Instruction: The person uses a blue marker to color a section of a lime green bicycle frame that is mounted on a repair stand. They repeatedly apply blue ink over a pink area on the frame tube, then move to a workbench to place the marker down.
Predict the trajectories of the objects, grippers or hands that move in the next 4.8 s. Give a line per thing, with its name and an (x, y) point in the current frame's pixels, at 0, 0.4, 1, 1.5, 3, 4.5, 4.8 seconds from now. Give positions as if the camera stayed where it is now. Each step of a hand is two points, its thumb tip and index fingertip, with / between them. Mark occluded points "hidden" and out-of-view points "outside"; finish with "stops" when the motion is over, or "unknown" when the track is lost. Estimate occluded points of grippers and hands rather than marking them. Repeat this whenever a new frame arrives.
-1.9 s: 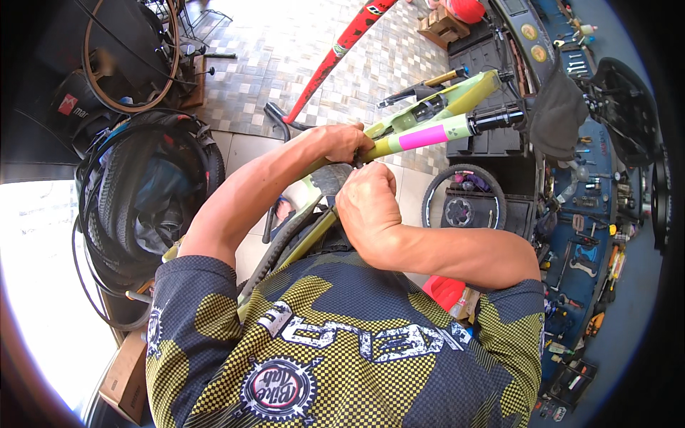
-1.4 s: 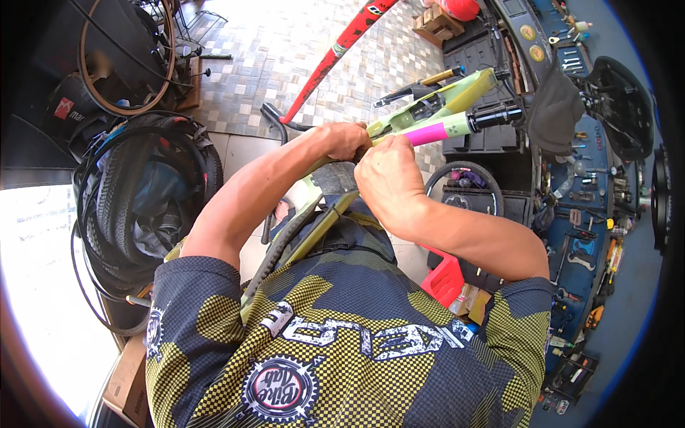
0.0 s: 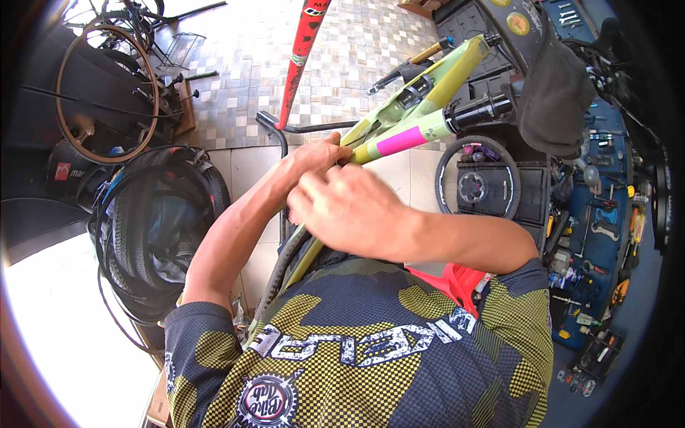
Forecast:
blue-handled ratchet torque wrench: hidden (357, 168) (352, 181) (350, 191) (367, 164) (370, 159) (363, 150)
right hand: (311, 200)/(319, 186) (347, 179)/(368, 152) (349, 182)/(368, 164) (345, 201)/(366, 183) (361, 171)/(373, 156) (381, 151)/(389, 137) (375, 156)/(382, 140)

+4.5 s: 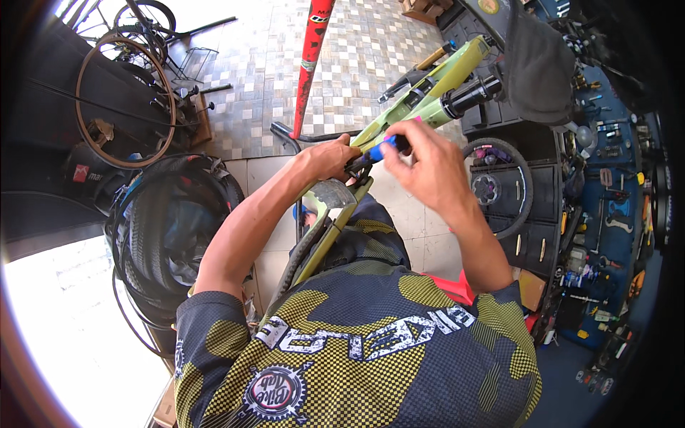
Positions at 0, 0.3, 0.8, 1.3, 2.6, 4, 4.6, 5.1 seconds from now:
blue-handled ratchet torque wrench: (377, 152) (372, 148) (369, 150) (411, 163) (500, 263) (570, 187) (570, 137) (580, 220)
left hand: (346, 182)/(357, 158) (356, 174)/(360, 158) (360, 168)/(358, 157) (388, 176)/(383, 165) (500, 253)/(500, 250) (568, 109)/(563, 107) (545, 52)/(541, 50) (583, 111)/(581, 112)
right hand: (386, 144)/(393, 131) (381, 149)/(386, 134) (353, 181)/(362, 181) (348, 178)/(351, 162) (493, 265)/(493, 252) (565, 184)/(563, 184) (567, 134)/(565, 136) (578, 216)/(578, 221)

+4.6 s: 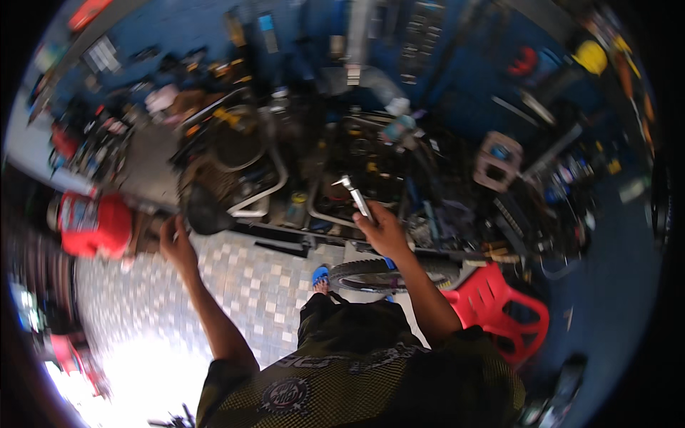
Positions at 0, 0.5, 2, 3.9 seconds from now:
blue-handled ratchet torque wrench: (362, 204) (510, 221) hidden (510, 220)
metal tray of bike parts with oval tin and brush: (230, 160) (230, 160) (224, 161) (350, 192)
left hand: (178, 218)/(177, 215) (305, 214)/(308, 213) (186, 176)/(185, 195) (307, 191)/(291, 201)
right hand: (355, 217)/(356, 208) (504, 229)/(508, 221) (262, 149)/(277, 161) (421, 185)/(431, 176)

